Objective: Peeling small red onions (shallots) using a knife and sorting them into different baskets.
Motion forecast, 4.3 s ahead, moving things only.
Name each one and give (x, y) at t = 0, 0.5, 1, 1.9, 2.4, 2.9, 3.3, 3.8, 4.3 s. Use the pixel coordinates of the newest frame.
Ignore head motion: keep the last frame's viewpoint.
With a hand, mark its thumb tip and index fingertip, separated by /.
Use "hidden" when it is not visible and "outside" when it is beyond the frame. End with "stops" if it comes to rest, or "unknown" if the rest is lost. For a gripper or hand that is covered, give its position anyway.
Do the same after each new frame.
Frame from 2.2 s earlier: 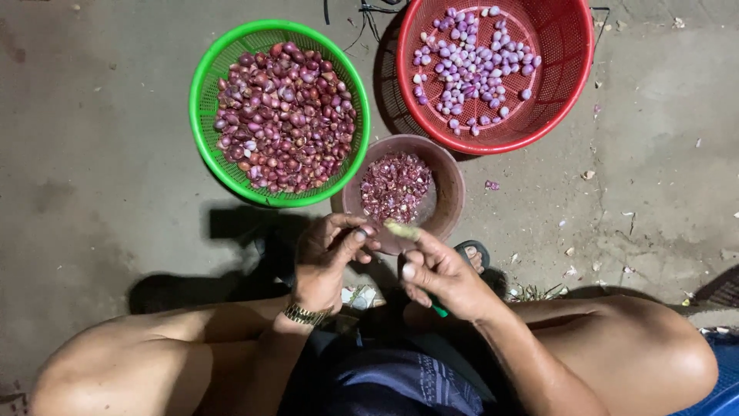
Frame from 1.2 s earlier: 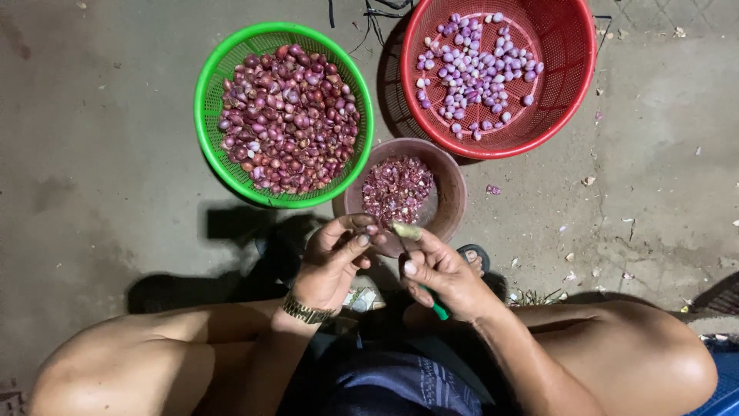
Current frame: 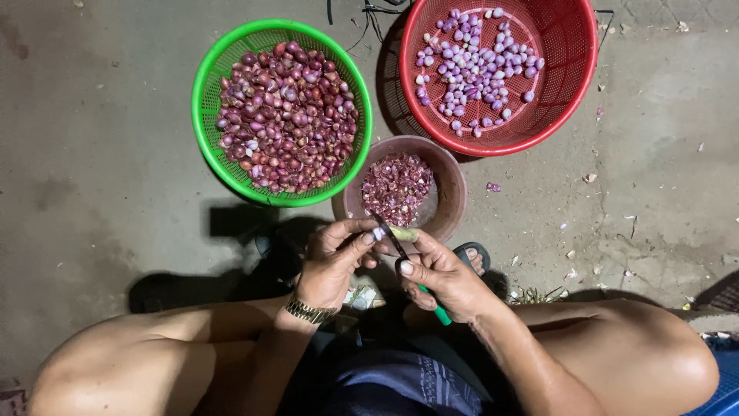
green-handled knife: (411, 268) (413, 265) (412, 265) (424, 249) (411, 267) (425, 248) (425, 245) (416, 258) (411, 256)
small shallot: (378, 233) (379, 230) (373, 228) (360, 215) (376, 226) (382, 214) hidden hidden hidden
small shallot: hidden hidden hidden hidden hidden hidden hidden (297, 134) (354, 215)
left hand: (376, 236)/(376, 227) (372, 232)/(374, 221) (369, 234)/(370, 222) (355, 216)/(354, 211) (372, 224)/(371, 224) (378, 214)/(376, 209) (306, 125)/(300, 123) (307, 140)/(302, 134) (349, 210)/(353, 193)
right hand: (403, 265)/(391, 230) (404, 260)/(395, 226) (404, 262)/(393, 229) (417, 246)/(414, 214) (400, 265)/(390, 218) (419, 234)/(416, 199) (420, 232)/(412, 209) (404, 245)/(404, 204) (406, 251)/(396, 207)

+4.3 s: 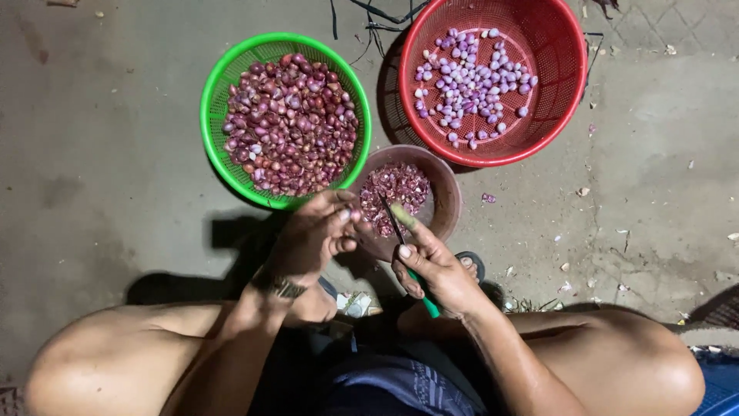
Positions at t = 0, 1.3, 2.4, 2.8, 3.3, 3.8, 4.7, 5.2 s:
small shallot: (353, 215) (369, 237) (369, 232) (382, 234) (370, 228) stops
left hand: (349, 210)/(353, 195) (375, 244)/(363, 234) (374, 238)/(362, 229) (380, 239)/(381, 231) (370, 233)/(365, 226) (372, 228)/(375, 219) (369, 228)/(373, 220) (367, 227)/(368, 216)
right hand: (403, 249)/(394, 208) (391, 270)/(378, 228) (394, 270)/(381, 226) (399, 248)/(390, 214) (392, 268)/(380, 224) (401, 259)/(390, 227) (403, 257)/(394, 225) (403, 258)/(395, 219)

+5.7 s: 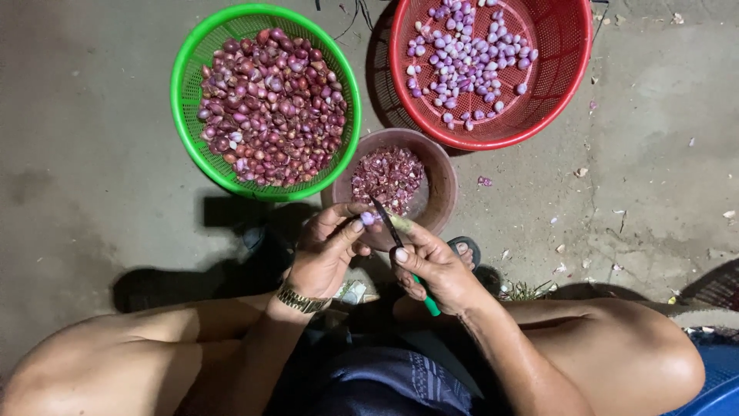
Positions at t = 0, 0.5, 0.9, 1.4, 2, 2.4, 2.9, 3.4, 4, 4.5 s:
green-handled knife: (404, 255) (411, 246) (423, 239) (420, 239) (415, 252) (400, 266) (393, 265) (393, 260) (402, 255) (413, 248)
small shallot: (367, 218) (364, 214) (363, 195) hidden hidden hidden hidden hidden hidden hidden
small shallot: hidden hidden hidden hidden (311, 125) (364, 220) (365, 223) (368, 230) (371, 228) (364, 223)
left hand: (363, 223)/(366, 209) (358, 217)/(362, 206) (357, 195)/(355, 188) (292, 124)/(290, 110) (302, 128)/(305, 114) (365, 227)/(360, 209) (363, 237)/(357, 219) (372, 244)/(360, 230) (369, 236)/(369, 216) (363, 229)/(367, 213)
right hand: (400, 253)/(390, 218) (406, 239)/(401, 206) (419, 221)/(426, 186) (411, 228)/(417, 193) (401, 236)/(394, 201) (395, 264)/(382, 219) (387, 272)/(376, 219) (390, 264)/(376, 221) (394, 249)/(382, 218) (403, 235)/(401, 199)

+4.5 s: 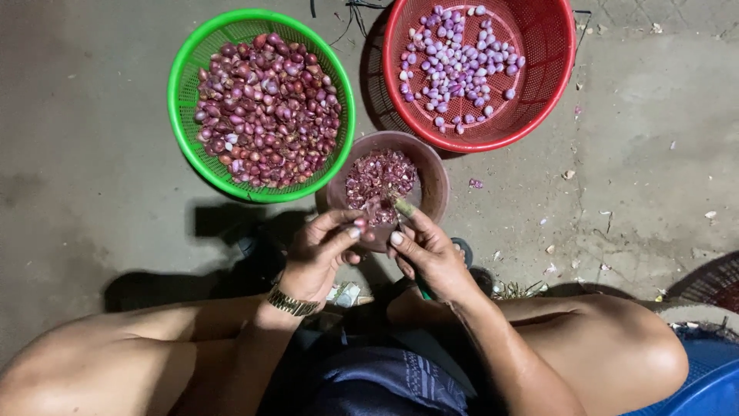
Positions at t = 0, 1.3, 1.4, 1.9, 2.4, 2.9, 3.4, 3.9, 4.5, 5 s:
green-handled knife: (408, 248) (412, 225) (409, 225) (392, 259) (390, 263) (395, 258) (390, 259) (400, 255) (397, 260) (399, 252)
small shallot: (359, 224) (382, 242) (383, 244) (357, 224) (361, 228) (367, 225) (362, 227) (371, 229) (367, 231) (360, 222)
left hand: (358, 230)/(362, 215) (371, 238)/(379, 234) (379, 247)/(376, 242) (360, 230)/(355, 218) (367, 230)/(361, 221) (365, 230)/(363, 222) (362, 235)/(355, 226) (366, 232)/(368, 223) (374, 240)/(364, 226) (361, 231)/(361, 216)
right hand: (398, 236)/(395, 201) (391, 240)/(407, 190) (392, 246)/(406, 195) (387, 257)/(375, 214) (384, 259)/(369, 215) (388, 250)/(372, 213) (386, 262)/(374, 220) (395, 252)/(382, 221) (387, 254)/(373, 217) (391, 249)/(385, 205)

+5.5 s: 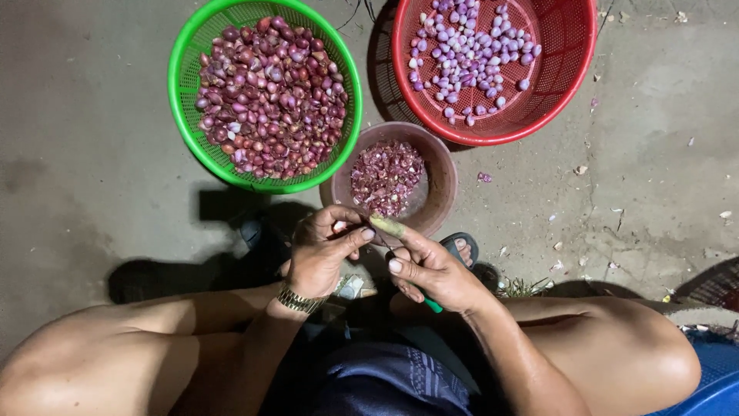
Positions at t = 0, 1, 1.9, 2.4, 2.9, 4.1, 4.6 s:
green-handled knife: (400, 262) (400, 260) (400, 261) (397, 261) (404, 253) (412, 248) (426, 236)
small shallot: (368, 225) (372, 226) (369, 223) (368, 222) (371, 220) (379, 209) hidden
left hand: (374, 233)/(362, 221) (374, 234)/(363, 225) (369, 231)/(364, 220) (370, 231)/(361, 222) (370, 229)/(365, 219) (376, 211)/(370, 203) (429, 129)/(439, 118)
right hand: (393, 265)/(378, 221) (395, 261)/(380, 220) (391, 260)/(376, 210) (389, 259)/(378, 222) (397, 251)/(388, 218) (403, 240)/(399, 200) (424, 218)/(425, 187)

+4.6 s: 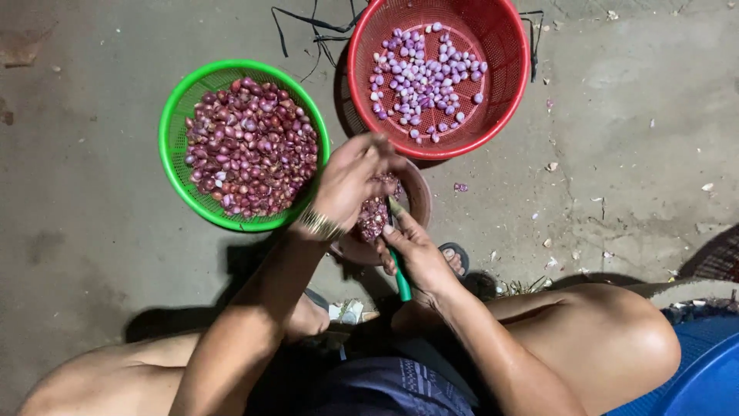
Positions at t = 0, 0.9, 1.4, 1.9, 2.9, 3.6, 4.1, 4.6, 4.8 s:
green-handled knife: (395, 245) (353, 269) (358, 268) (361, 266) (369, 261) (363, 270) (357, 268) stops
left hand: (376, 147)/(386, 136) (329, 244)/(325, 237) (328, 245)/(325, 230) (325, 243)/(323, 226) (332, 246)/(334, 232) (338, 252)/(332, 242) (333, 249)/(327, 241) (333, 249)/(331, 238) (336, 249)/(334, 238)
right hand: (390, 229)/(390, 200) (349, 265)/(331, 230) (353, 269)/(338, 231) (356, 267)/(339, 231) (364, 258)/(353, 230) (354, 267)/(339, 236) (352, 276)/(338, 232) (346, 268)/(330, 222) (352, 262)/(337, 228)

